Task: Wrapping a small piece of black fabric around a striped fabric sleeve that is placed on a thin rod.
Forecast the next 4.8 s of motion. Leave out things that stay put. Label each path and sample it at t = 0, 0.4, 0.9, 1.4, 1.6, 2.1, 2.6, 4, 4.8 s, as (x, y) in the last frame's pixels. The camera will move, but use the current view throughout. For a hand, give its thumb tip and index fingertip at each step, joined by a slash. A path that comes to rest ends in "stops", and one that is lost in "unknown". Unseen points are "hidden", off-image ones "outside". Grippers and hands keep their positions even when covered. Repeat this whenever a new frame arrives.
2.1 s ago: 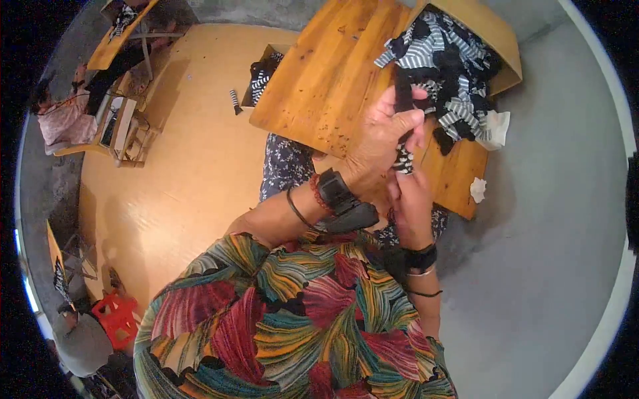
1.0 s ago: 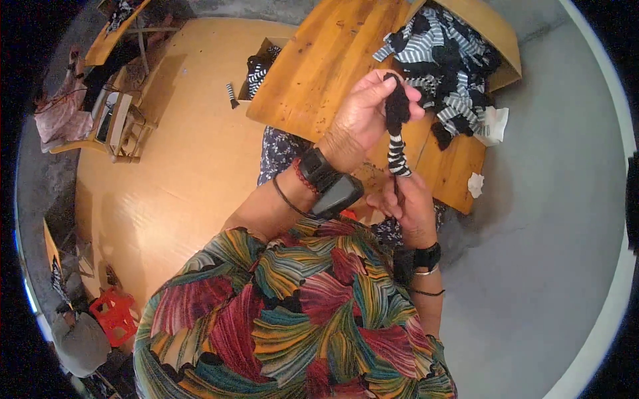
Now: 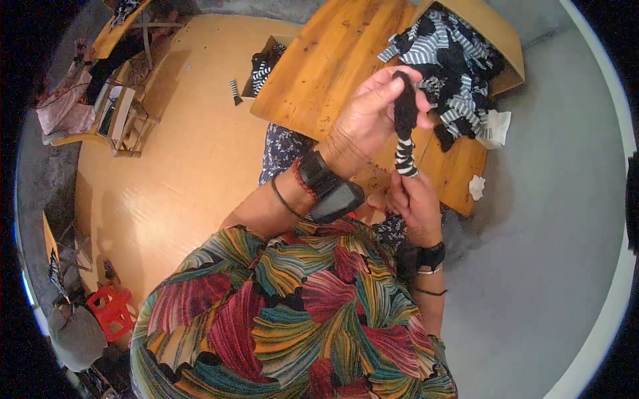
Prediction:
black-and-white striped fabric sleeve with black end: (404, 127) (400, 129) (401, 124) (401, 127) (395, 125) (394, 122) (391, 124) (390, 118) (390, 117)
left hand: (405, 83)/(415, 76) (404, 83)/(402, 86) (396, 83)/(407, 78) (405, 99)/(402, 75) (401, 108)/(401, 74) (374, 63)/(388, 65) (374, 73)/(387, 82) (386, 73)/(400, 65) (388, 77)/(401, 67)
right hand: (403, 172)/(394, 180) (398, 166)/(390, 174) (400, 170)/(392, 179) (392, 165)/(384, 173) (389, 162)/(381, 170) (399, 169)/(390, 177) (390, 168)/(384, 175) (394, 162)/(385, 172) (394, 155)/(386, 165)

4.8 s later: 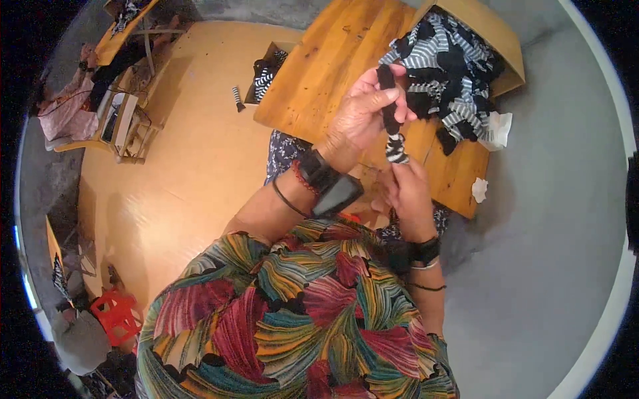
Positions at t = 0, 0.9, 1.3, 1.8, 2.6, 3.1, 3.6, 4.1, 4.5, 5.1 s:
black-and-white striped fabric sleeve with black end: (391, 122) (399, 120) (400, 118) (423, 110) (400, 121) (404, 121) (413, 125) (398, 125) (420, 138) (414, 141)
left hand: (388, 82)/(401, 71) (377, 80)/(385, 80) (383, 90)/(385, 80) (380, 97)/(386, 90) (402, 112)/(401, 105) (397, 95)/(407, 97) (414, 107)/(415, 85) (397, 98)/(397, 90) (423, 117)/(430, 112) (402, 114)/(409, 110)
right hand: (396, 160)/(389, 170) (413, 172)/(405, 179) (412, 172)/(405, 183) (413, 165)/(401, 173) (406, 174)/(403, 186) (408, 168)/(404, 182) (397, 170)/(390, 184) (410, 177)/(408, 186) (402, 176)/(398, 190) (422, 184)/(416, 181)

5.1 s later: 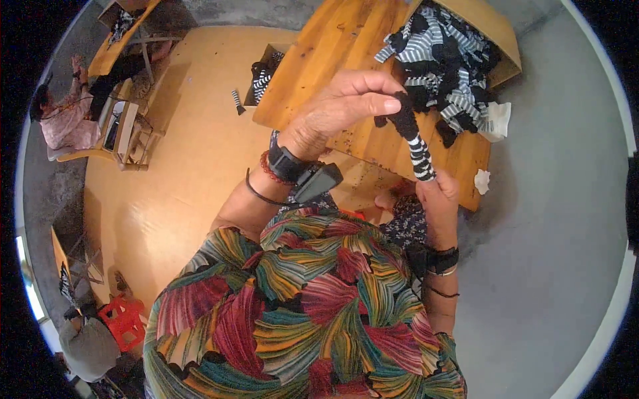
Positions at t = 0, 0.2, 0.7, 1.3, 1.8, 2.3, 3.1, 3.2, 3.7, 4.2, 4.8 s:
black-and-white striped fabric sleeve with black end: (410, 134) (414, 134) (414, 134) (414, 138) (410, 134) (410, 140) (417, 138) (413, 141) (409, 136) (399, 146) (399, 141)
left hand: (396, 107)/(403, 103) (401, 111)/(403, 103) (411, 115)/(403, 100) (420, 124)/(418, 120) (405, 120)/(409, 117) (416, 119)/(413, 113) (407, 111)/(419, 126) (412, 116)/(422, 130) (404, 117)/(406, 118) (390, 116)/(393, 125) (378, 93)/(396, 105)
right hand: (422, 176)/(415, 174) (426, 174)/(423, 177) (431, 183)/(429, 191) (417, 179)/(411, 185) (415, 176)/(414, 188) (418, 182)/(414, 189) (427, 179)/(423, 190) (417, 181)/(412, 192) (424, 181)/(421, 194) (426, 194)/(430, 204) (411, 184)/(406, 200)

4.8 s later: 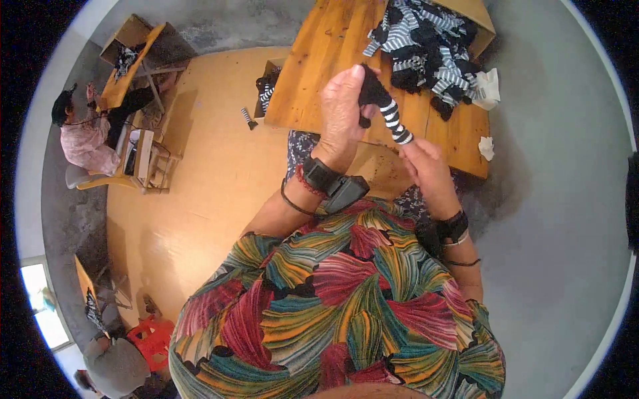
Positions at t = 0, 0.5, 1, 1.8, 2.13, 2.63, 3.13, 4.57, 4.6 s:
black-and-white striped fabric sleeve with black end: (385, 104) (415, 99) (396, 80) (412, 86) (417, 87) (420, 71) (415, 85) (381, 73) (386, 74)
left hand: (355, 65)/(374, 73) (409, 64)/(418, 77) (370, 48)/(383, 58) (396, 55)/(406, 67) (420, 51)/(428, 63) (397, 35)/(414, 52) (414, 58)/(420, 67) (358, 46)/(357, 56) (362, 47)/(362, 57)
right hand: (407, 142)/(407, 160) (423, 137)/(420, 156) (425, 117)/(432, 128) (434, 124)/(440, 138) (422, 125)/(416, 147) (450, 114)/(455, 125) (425, 122)/(423, 141) (449, 145)/(453, 153) (451, 146)/(454, 153)

